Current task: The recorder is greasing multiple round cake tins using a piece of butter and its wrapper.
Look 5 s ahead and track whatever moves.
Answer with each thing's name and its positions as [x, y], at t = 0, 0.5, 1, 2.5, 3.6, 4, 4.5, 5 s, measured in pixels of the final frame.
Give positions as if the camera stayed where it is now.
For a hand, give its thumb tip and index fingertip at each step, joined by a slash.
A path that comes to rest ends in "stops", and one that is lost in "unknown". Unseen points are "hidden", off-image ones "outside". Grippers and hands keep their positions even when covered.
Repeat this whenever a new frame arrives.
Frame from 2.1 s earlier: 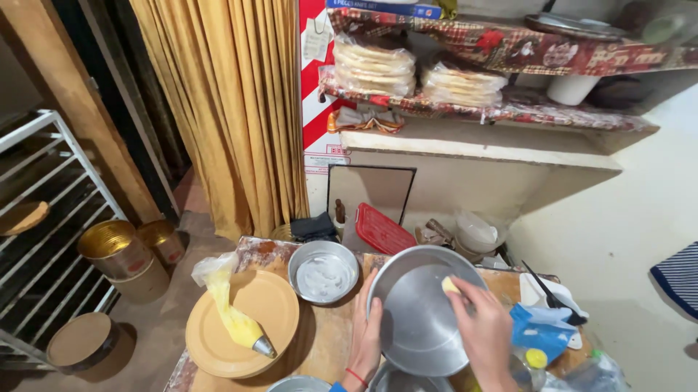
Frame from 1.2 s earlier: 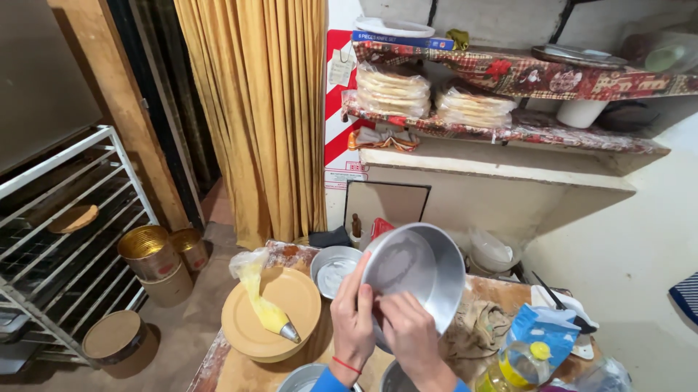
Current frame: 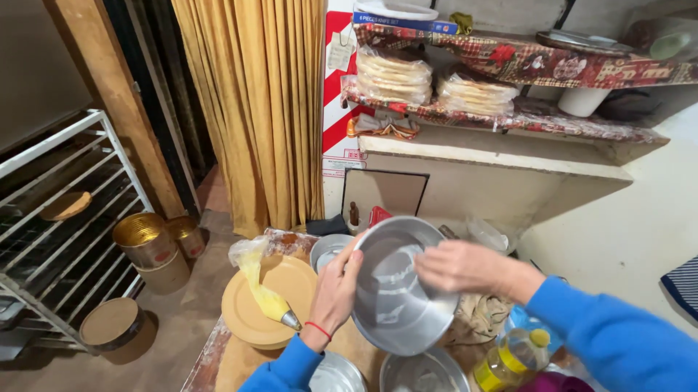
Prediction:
round metal cake tin: [405, 285] [402, 281] [393, 279] [394, 286] [404, 290] [407, 290] [409, 303] [413, 315]
small piece of butter: hidden hidden hidden hidden [379, 290] [384, 283] [383, 346] hidden
left hand: [359, 253]/[366, 234] [376, 267]/[381, 237] [374, 287]/[373, 259] [338, 274]/[342, 253] [346, 277]/[350, 257] [349, 277]/[353, 258] [353, 275]/[359, 259] [364, 283]/[369, 268]
right hand: [434, 282]/[418, 269] [430, 272]/[429, 268] [370, 312]/[368, 316] [430, 291]/[427, 288] [385, 302]/[383, 296] [389, 306]/[385, 296] [404, 352]/[399, 344] [387, 348]/[385, 340]

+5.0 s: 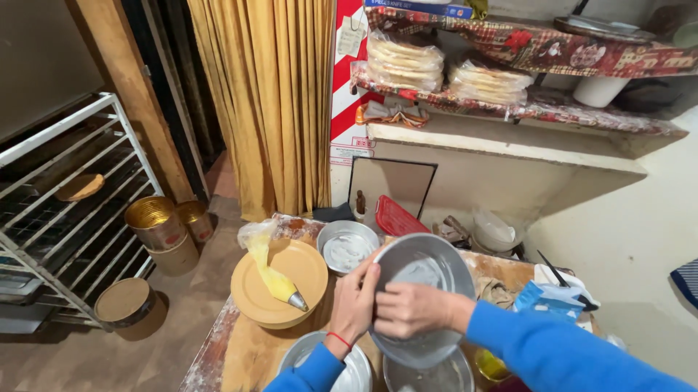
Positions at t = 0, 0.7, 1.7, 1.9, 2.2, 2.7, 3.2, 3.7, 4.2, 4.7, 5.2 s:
round metal cake tin: [421, 298] [412, 305] [351, 276] [333, 282] [332, 296] [373, 299] [359, 298] outside outside [280, 388] [279, 386]
round metal cake tin: [329, 368] [329, 368] [329, 368] [329, 368] [329, 368] [329, 368] [329, 368] [310, 385] [342, 345] [348, 331] [348, 331]
small piece of butter: hidden hidden [419, 275] [427, 295] [421, 309] stops
left hand: [373, 265]/[378, 251] [367, 270]/[370, 254] [313, 277]/[310, 257] [284, 286]/[281, 267] [278, 296]/[278, 281] [341, 305]/[332, 278] [316, 297]/[314, 272] outside outside [233, 389]/[227, 375] [232, 382]/[232, 370]
right hand: [393, 330]/[392, 321] [421, 272]/[413, 263] [421, 282]/[427, 268] [424, 299]/[430, 289] [418, 312]/[421, 298] [365, 285]/[380, 268] [350, 340]/[319, 322] outside/[288, 378] outside/[312, 354] [305, 384]/[293, 363] [294, 388]/[281, 369]

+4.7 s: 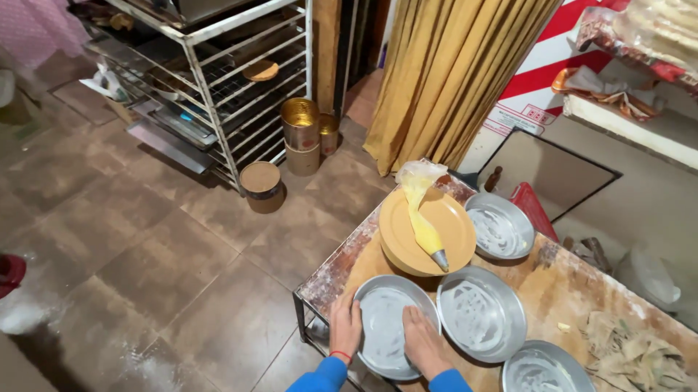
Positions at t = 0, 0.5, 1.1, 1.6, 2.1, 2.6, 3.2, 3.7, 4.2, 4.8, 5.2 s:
left hand: [355, 304]/[352, 289] [358, 298]/[359, 287] [357, 299]/[359, 288] [355, 299]/[357, 288] [355, 300]/[357, 289] [357, 299]/[358, 287] [356, 300]/[357, 288] [356, 298]/[356, 287] [354, 296]/[355, 285] [356, 324]/[343, 303] [353, 312]/[352, 300]
right hand: [413, 333]/[406, 308] [401, 330]/[394, 307] [382, 327]/[365, 304] [372, 313]/[387, 285] [409, 359]/[396, 351] [408, 342]/[401, 324] [387, 333]/[375, 305] [390, 319]/[381, 295] [362, 325]/[368, 290] [391, 342]/[401, 304] [375, 309]/[396, 291]

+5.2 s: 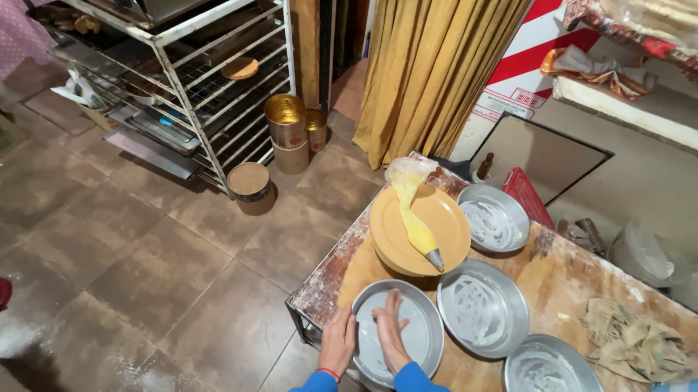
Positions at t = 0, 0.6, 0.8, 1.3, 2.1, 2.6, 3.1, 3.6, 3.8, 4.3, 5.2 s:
round metal cake tin: [396, 333] [395, 322] [396, 323] [395, 328] [394, 327] [394, 325] [391, 326] [391, 327] [391, 346] [394, 333] [392, 330]
left hand: [352, 317]/[350, 304] [361, 290]/[357, 275] [355, 313]/[344, 292] [349, 318]/[346, 294] [346, 320]/[345, 293] [348, 313]/[346, 292] [347, 316]/[344, 292] [349, 309]/[350, 290] [370, 302]/[376, 287] [347, 325]/[343, 308] [352, 310]/[344, 293]
right hand: [374, 311]/[395, 290] [417, 357]/[396, 343] [416, 334]/[406, 313] [409, 330]/[396, 317] [405, 350]/[386, 336] [368, 334]/[351, 309] [393, 318]/[385, 293] [376, 333]/[354, 311] [383, 373]/[363, 372] [381, 317]/[393, 289] [415, 332]/[404, 312]

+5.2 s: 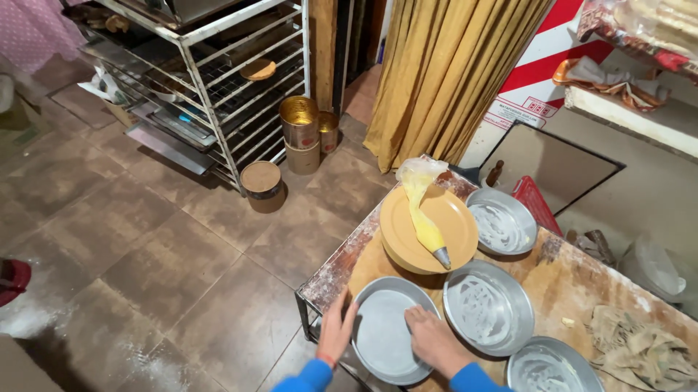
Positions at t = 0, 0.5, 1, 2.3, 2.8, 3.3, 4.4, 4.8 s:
round metal cake tin: [396, 329] [394, 328] [395, 330] [401, 344] [525, 335] [595, 288] [602, 283] [602, 283]
round metal cake tin: [489, 308] [489, 308] [489, 308] [489, 308] [474, 284] [470, 318] [432, 342] [432, 341]
left hand: [357, 307]/[349, 290] [350, 315]/[350, 307] [352, 317]/[349, 306] [353, 320]/[352, 310] [462, 300]/[460, 293] [436, 320]/[424, 298] [396, 305]/[399, 296] [396, 304]/[397, 299]
right hand: [418, 332]/[408, 312] [409, 343]/[398, 329] [431, 361]/[421, 366] [407, 341]/[396, 310] [575, 336]/[573, 335] [615, 313]/[599, 329] [414, 354]/[403, 328] [443, 350]/[446, 336]

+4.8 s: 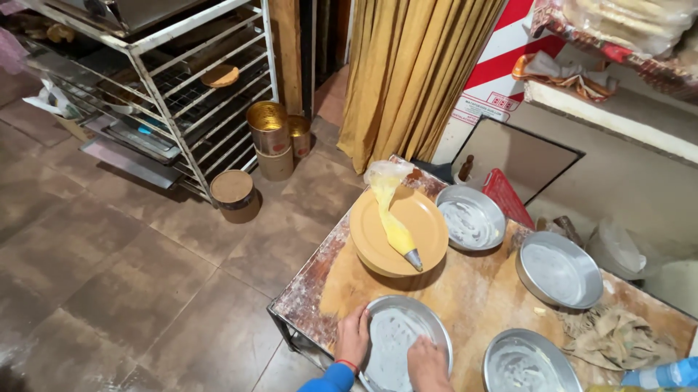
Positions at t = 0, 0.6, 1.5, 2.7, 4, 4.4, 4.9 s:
round metal cake tin: [405, 344] [404, 347] [403, 345] [405, 348] [402, 358] stops
left hand: [366, 310]/[368, 305] [366, 313]/[368, 306] [364, 313]/[365, 305] [365, 316]/[367, 308] [357, 332]/[345, 317] [361, 361]/[354, 339] [371, 316]/[377, 306]
right hand: [419, 351]/[421, 336] [377, 371]/[357, 348] [376, 334]/[385, 305] [402, 379]/[387, 356] [427, 362]/[424, 351] [400, 331]/[416, 318] [385, 353]/[372, 331]

